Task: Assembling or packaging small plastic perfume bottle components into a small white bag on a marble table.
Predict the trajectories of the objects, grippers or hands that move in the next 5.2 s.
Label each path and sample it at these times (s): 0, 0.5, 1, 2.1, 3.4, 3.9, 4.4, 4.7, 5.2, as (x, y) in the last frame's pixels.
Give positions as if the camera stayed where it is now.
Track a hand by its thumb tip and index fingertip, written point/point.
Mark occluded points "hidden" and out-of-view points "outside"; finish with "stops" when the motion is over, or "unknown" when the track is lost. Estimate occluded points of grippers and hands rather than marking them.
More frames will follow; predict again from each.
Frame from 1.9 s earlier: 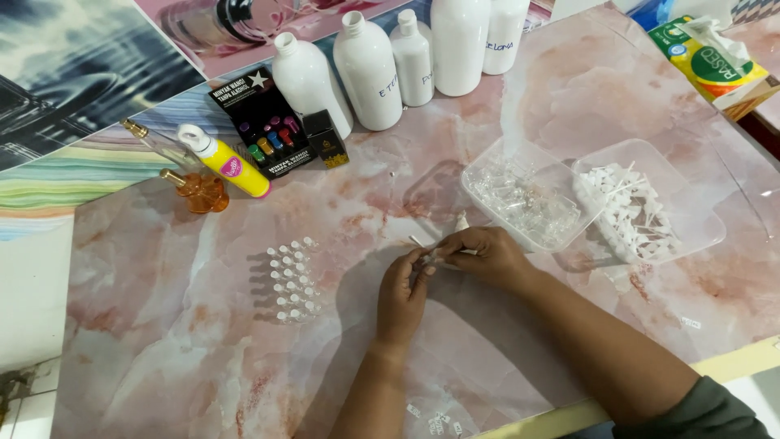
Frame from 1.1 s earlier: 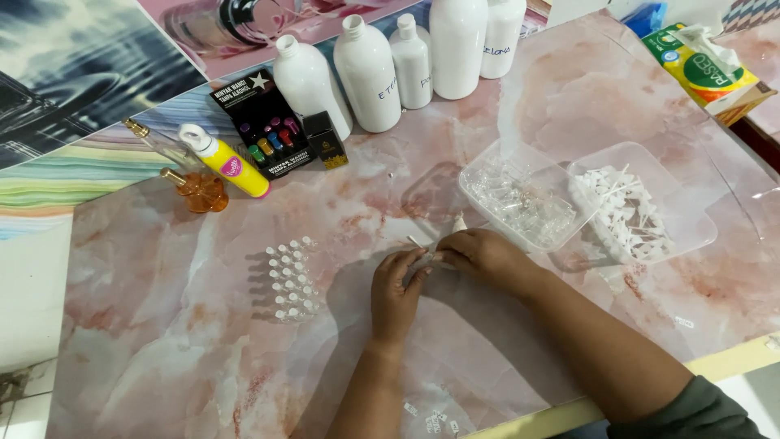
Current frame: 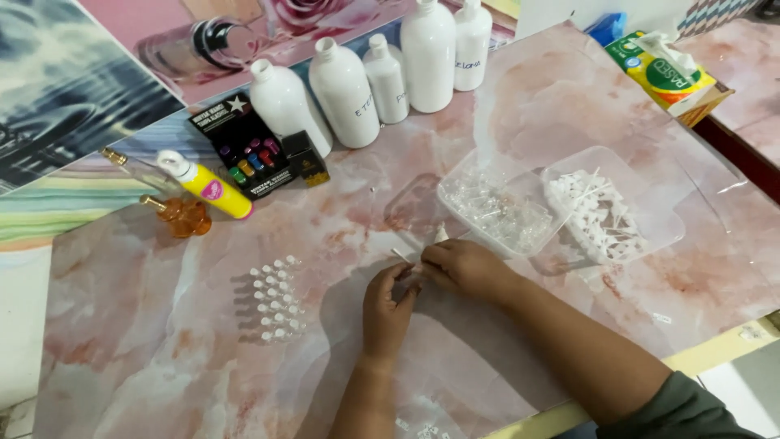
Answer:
off-white cloth: (442, 244) (443, 240) (481, 262) (491, 269) stops
right hand: (421, 271)/(421, 261) (421, 265)/(419, 253) (413, 274)/(425, 274) (411, 286)/(410, 246) (411, 277)/(416, 266) (409, 274)/(413, 265) (416, 273)/(413, 263) (412, 273)/(413, 261) (411, 268)/(412, 257)

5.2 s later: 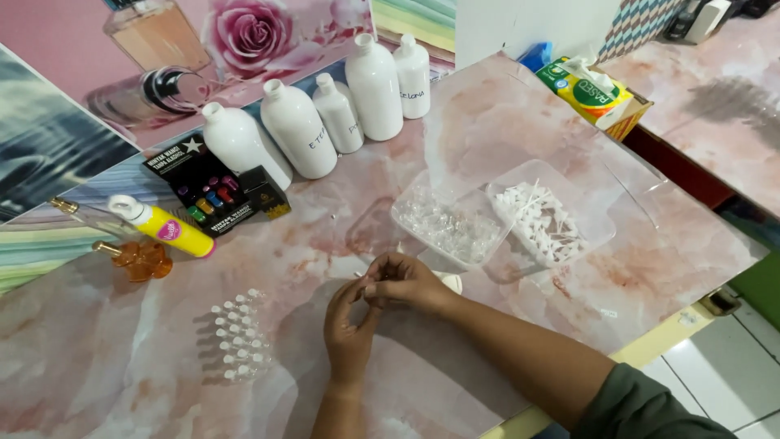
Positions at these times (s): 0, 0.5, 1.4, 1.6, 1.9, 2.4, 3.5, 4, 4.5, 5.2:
off-white cloth: (446, 283) (394, 293) (397, 295) (392, 278) (395, 274) (399, 264) (396, 275) (397, 291) (394, 279) (390, 291)
left hand: (378, 299)/(367, 279) (374, 299)/(364, 283) (374, 301)/(361, 285) (378, 302)/(365, 288) (374, 302)/(368, 286) (379, 303)/(372, 290) (386, 302)/(377, 286) (376, 298)/(362, 280) (376, 295)/(364, 280) (360, 291)/(356, 269)
right hand: (367, 290)/(368, 279) (382, 288)/(374, 279) (387, 286)/(380, 276) (381, 299)/(378, 288) (378, 301)/(378, 275) (380, 290)/(390, 289) (379, 286)/(379, 282) (383, 282)/(374, 272) (380, 288)/(380, 282) (378, 309)/(360, 270)

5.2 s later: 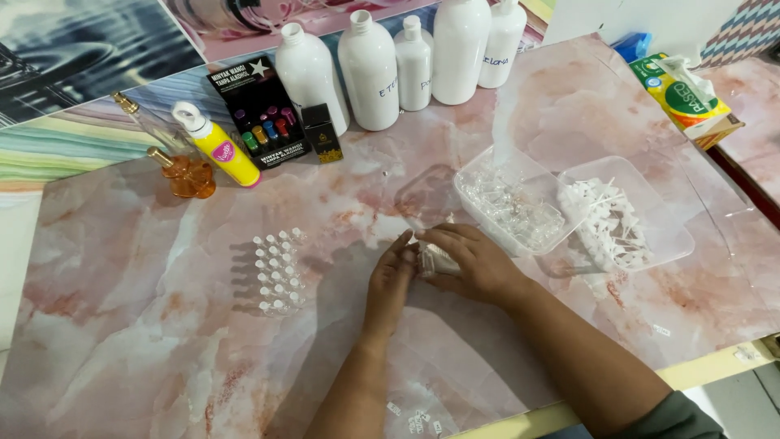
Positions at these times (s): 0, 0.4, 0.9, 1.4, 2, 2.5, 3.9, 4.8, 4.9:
small clear vial: (418, 255) (426, 264) (407, 255) (413, 254) (384, 248) (395, 250) (407, 253) (398, 263) (400, 265)
off-white cloth: (441, 260) (448, 264) (437, 258) (444, 257) (443, 260) (442, 259) (442, 261) (486, 269) (486, 271)
left hand: (410, 252)/(407, 230) (417, 262)/(405, 230) (419, 261)/(391, 226) (417, 261)/(401, 225) (393, 254)/(376, 231) (407, 258)/(390, 237) (418, 262)/(403, 245) (405, 270)/(379, 235) (408, 272)/(381, 235)
right hand: (424, 274)/(420, 231) (421, 280)/(419, 237) (421, 279)/(416, 222) (423, 268)/(418, 230) (438, 242)/(432, 227) (431, 248)/(431, 228) (432, 249)/(431, 231) (433, 259)/(427, 235) (422, 265)/(412, 234)

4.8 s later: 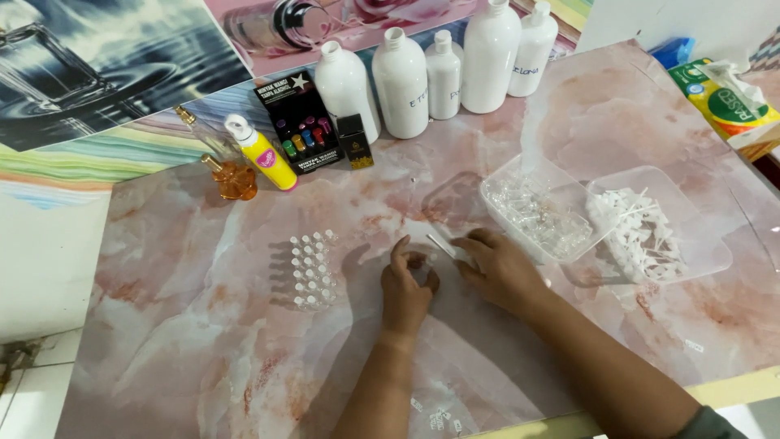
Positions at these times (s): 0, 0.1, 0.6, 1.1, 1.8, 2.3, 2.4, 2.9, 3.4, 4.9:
small clear vial: (425, 266) (427, 268) (419, 257) (342, 243) (335, 243) stops
left hand: (431, 272)/(408, 238) (435, 275)/(410, 238) (434, 269)/(382, 257) (358, 265)/(347, 255) (348, 254)/(337, 258) (348, 249)/(337, 253) (349, 246)/(337, 251) (358, 250)/(342, 250) (452, 298)/(457, 287) (589, 180)/(585, 202)
right hand: (459, 263)/(454, 240) (448, 268)/(439, 238) (424, 270)/(418, 251) (353, 262)/(341, 245) (349, 254)/(339, 226) (349, 251)/(338, 222) (348, 252)/(337, 222) (354, 251)/(341, 221) (453, 295)/(445, 269) (570, 214)/(568, 209)

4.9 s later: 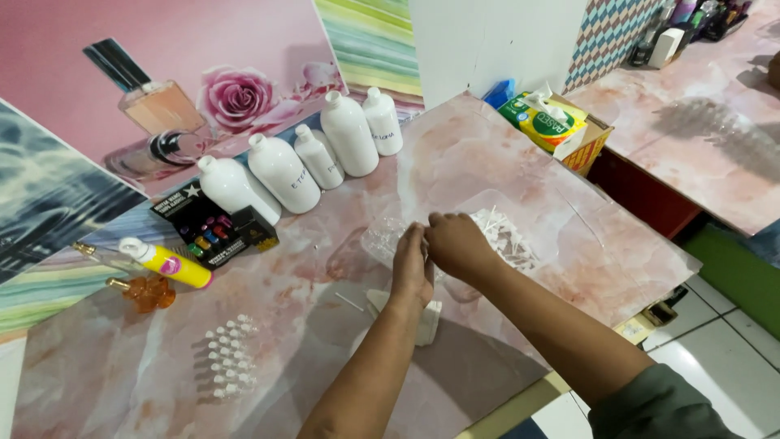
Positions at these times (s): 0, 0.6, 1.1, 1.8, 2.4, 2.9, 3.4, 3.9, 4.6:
small clear vial: hidden (312, 308) (319, 318) (326, 316) (337, 321) (338, 320) (341, 324) (338, 326) (330, 329)
white cotton swab: (350, 301) (348, 300) (346, 300) (344, 302) (347, 310) (341, 314) stops
left hand: (422, 220)/(423, 238) (309, 310)/(310, 298) (332, 319)/(317, 308) (330, 317)/(323, 300) (348, 326)/(335, 310) (347, 327)/(333, 309) (352, 331)/(341, 321) (345, 330)/(331, 317) (343, 327)/(329, 316)
right hand: (432, 246)/(431, 242) (333, 317)/(327, 300) (354, 309)/(356, 300) (358, 295)/(354, 289) (347, 308)/(348, 294) (347, 308)/(345, 301) (347, 307)/(342, 307) (358, 297)/(359, 308) (353, 303)/(355, 305)

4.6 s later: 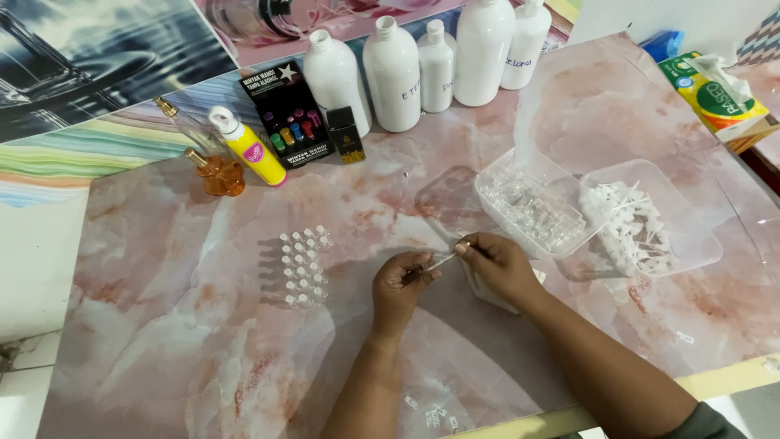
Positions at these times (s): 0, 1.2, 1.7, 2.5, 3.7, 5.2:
white cotton swab: (442, 261) (454, 258) (451, 260) (455, 262) (445, 256) (457, 253)
left hand: (441, 270)/(428, 255) (442, 274)/(432, 264) (447, 276)/(432, 268) (454, 280)/(439, 266) (443, 272)/(422, 256) (449, 284)/(443, 266)
right hand: (458, 247)/(456, 250) (468, 235)/(463, 246) (457, 256)/(456, 253) (469, 244)/(461, 253) (450, 257)/(449, 247) (459, 248)/(450, 240)

